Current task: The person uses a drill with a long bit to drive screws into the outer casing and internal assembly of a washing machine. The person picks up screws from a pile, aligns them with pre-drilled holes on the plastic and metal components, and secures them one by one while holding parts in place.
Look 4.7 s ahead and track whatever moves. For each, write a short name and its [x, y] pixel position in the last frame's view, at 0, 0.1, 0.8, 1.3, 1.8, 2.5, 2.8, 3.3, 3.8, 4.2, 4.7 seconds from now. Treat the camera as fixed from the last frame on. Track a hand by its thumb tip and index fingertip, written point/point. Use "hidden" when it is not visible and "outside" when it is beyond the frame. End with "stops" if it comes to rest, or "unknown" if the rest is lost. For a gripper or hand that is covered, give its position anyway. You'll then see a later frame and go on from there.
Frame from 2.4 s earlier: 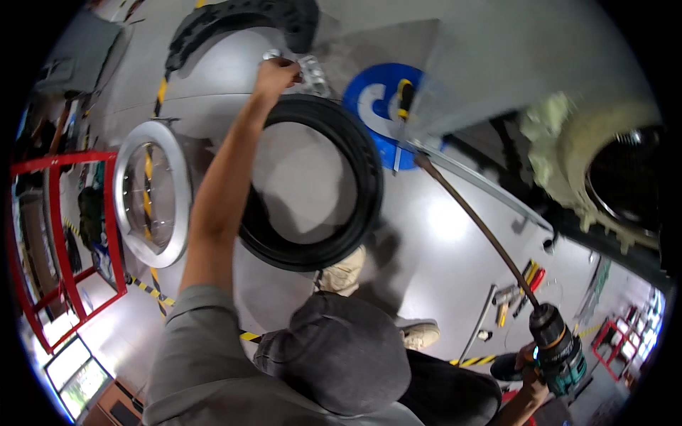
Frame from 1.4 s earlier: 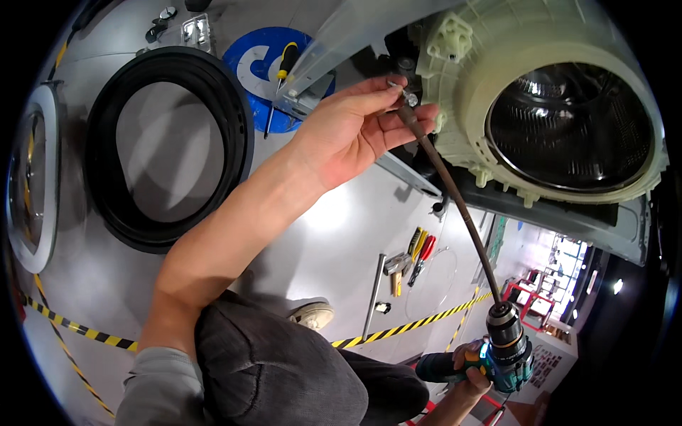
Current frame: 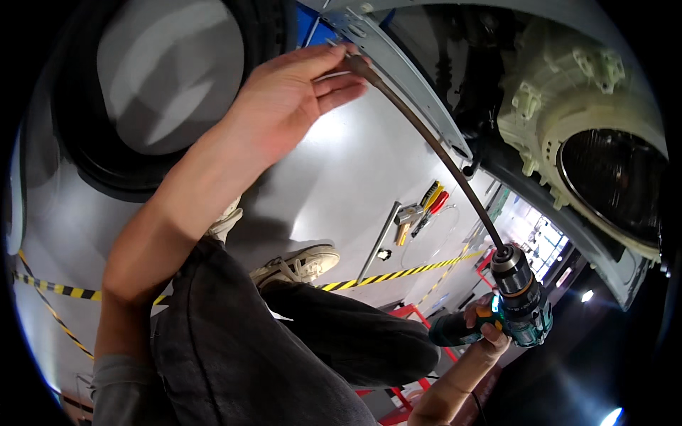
teal cordless drill with long bit: [518, 300] [513, 305] [397, 225] [358, 194] [340, 180] [350, 194] [358, 195] [354, 196] [385, 190] [376, 184] [410, 197]
silver screw: [337, 47] [385, 61] [456, 65] [472, 66] [485, 73] [487, 73] [487, 68] [486, 70] hidden hidden hidden
left hand: [336, 48]/[356, 52] [384, 60]/[398, 67] [455, 61]/[455, 70] [473, 62]/[471, 68] [492, 71]/[488, 77] [495, 71]/[492, 77] [496, 67]/[493, 72] [493, 68]/[492, 74] [501, 66]/[496, 71] [508, 96]/[494, 75] [535, 98]/[504, 70]
right hand: [484, 332]/[498, 284] [481, 332]/[495, 289] [386, 234]/[388, 212] [357, 203]/[356, 193] [343, 192]/[346, 176] [357, 197]/[355, 177] [364, 202]/[361, 179] [361, 204]/[358, 180] [382, 217]/[387, 193] [373, 206]/[386, 192] [407, 215]/[411, 192]

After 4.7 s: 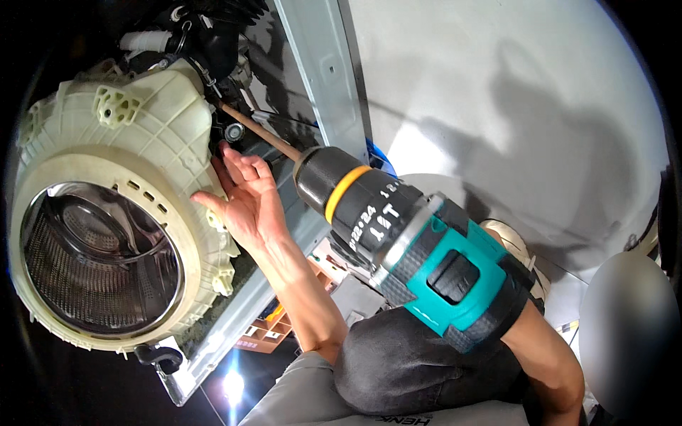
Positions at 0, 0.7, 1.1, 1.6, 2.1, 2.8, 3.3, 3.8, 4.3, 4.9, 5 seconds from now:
teal cordless drill with long bit: [410, 247] [428, 262] [430, 243] [424, 216] [409, 220] [397, 241] [401, 235] [549, 251] [492, 123] [459, 105] [460, 95]
right hand: [413, 293]/[411, 224] [415, 276]/[406, 215] [425, 257]/[417, 198] [416, 265]/[411, 202] [408, 263]/[404, 198] [425, 230]/[398, 174] [440, 227]/[402, 173] [532, 285]/[530, 189] [510, 199]/[507, 147] [465, 188]/[459, 147] [444, 208]/[436, 162]

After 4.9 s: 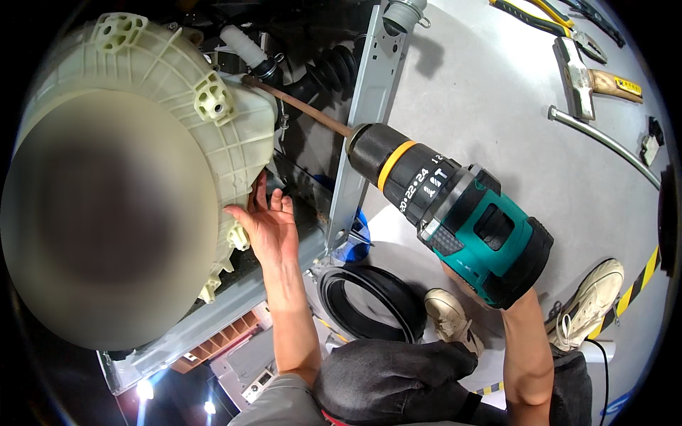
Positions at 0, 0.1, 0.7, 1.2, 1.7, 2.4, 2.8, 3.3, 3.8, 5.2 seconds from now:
teal cordless drill with long bit: [456, 211] [460, 206] [421, 244] [540, 210] [492, 113] [465, 79] [328, 94] [236, 129] [305, 67] [655, 157]
left hand: [225, 208]/[254, 177] [225, 207]/[253, 178] [224, 209]/[252, 179] [260, 216]/[284, 213] [185, 133]/[161, 131] [189, 129]/[168, 130] [188, 129]/[173, 132] [191, 128]/[171, 135] [200, 129]/[177, 134] unknown
right hand: [445, 258]/[450, 235] [432, 267]/[436, 240] [442, 257]/[435, 191] [536, 238]/[541, 172] [497, 219]/[504, 138] [473, 213]/[468, 114] [427, 223]/outside [433, 182]/outside [424, 176]/outside unknown

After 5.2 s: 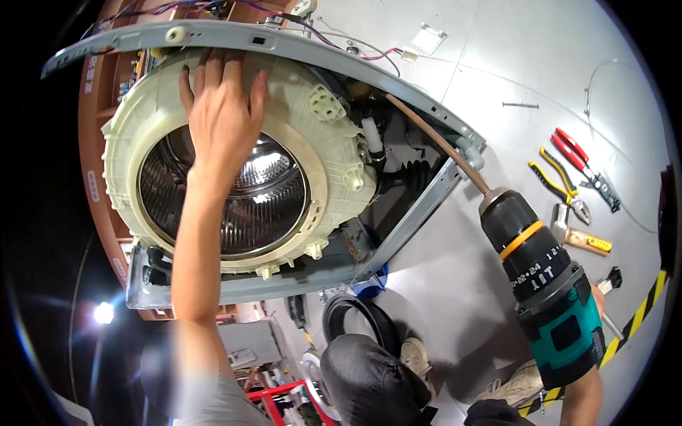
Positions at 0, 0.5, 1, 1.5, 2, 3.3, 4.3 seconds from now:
teal cordless drill with long bit: [543, 290] [521, 290] [459, 213] [532, 259] [588, 373] [497, 303] outside
left hand: [260, 74]/[240, 50] [267, 73]/[256, 61] [274, 68]/[263, 63] [282, 67]/[271, 54] [345, 317]/[342, 314] [344, 299]/[345, 296] [338, 278]/[343, 276]
right hand: [539, 300]/[551, 272] [512, 277]/[521, 241] [467, 233]/[476, 183] [514, 276]/[523, 252] [562, 371]/[566, 345] [488, 315]/[509, 294] outside/[457, 408]

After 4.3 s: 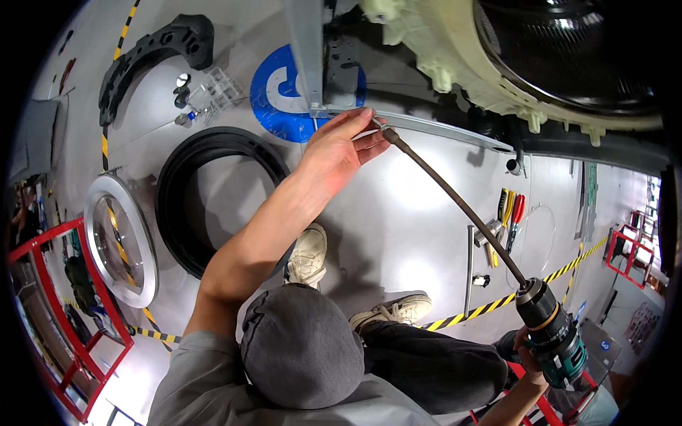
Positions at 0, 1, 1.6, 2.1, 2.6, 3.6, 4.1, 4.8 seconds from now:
teal cordless drill with long bit: [554, 339] [527, 319] [535, 296] [549, 263] [534, 247] [569, 241] [582, 236] [591, 232]
silver screw: [376, 122] [637, 167] [612, 134] [595, 121] [599, 126] [606, 136] hidden hidden
left hand: [363, 111]/[372, 114] [636, 170]/[633, 170] [612, 142]/[604, 137] [597, 117]/[598, 124] [604, 118]/[607, 120] [611, 135]/[603, 129] [613, 103]/[602, 69] [601, 88]/[600, 71]
right hand: [516, 350]/[530, 323] [514, 320]/[530, 308] [536, 287]/[539, 281] [536, 267]/[547, 254] [520, 257]/[535, 245] [560, 261]/[572, 234] [570, 254]/[587, 236] [580, 246]/[594, 232]

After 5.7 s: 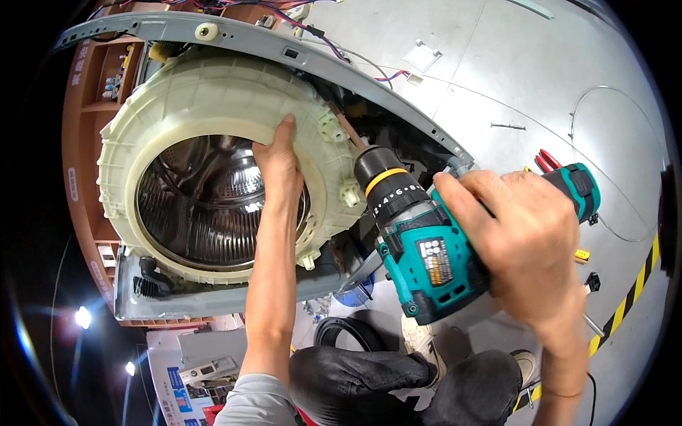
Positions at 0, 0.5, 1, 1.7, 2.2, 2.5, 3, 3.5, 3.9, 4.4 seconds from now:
teal cordless drill with long bit: [424, 240] [420, 229] [451, 238] [600, 343] [568, 398] [591, 397] hidden hidden [612, 381] [591, 306]
silver screw: hidden hidden hidden hidden hidden hidden [315, 289] [293, 260] [237, 219] [231, 69]
left hand: [289, 116]/[280, 105] [293, 117]/[281, 106] [299, 113]/[289, 104] [329, 325]/[329, 327] [331, 308]/[330, 308] [317, 303]/[318, 301] [311, 292]/[316, 288] [285, 262]/[289, 252] [238, 228]/[251, 201] [220, 148]/[228, 145]
right hand: [468, 235]/[455, 182] [475, 219]/[460, 180] [509, 222]/[486, 181] [545, 285]/[547, 247] [540, 319]/[556, 280] [574, 374]/[601, 337] [600, 397]/[629, 359] [591, 397]/[617, 360] [570, 403]/[587, 361] [536, 340]/[558, 299]

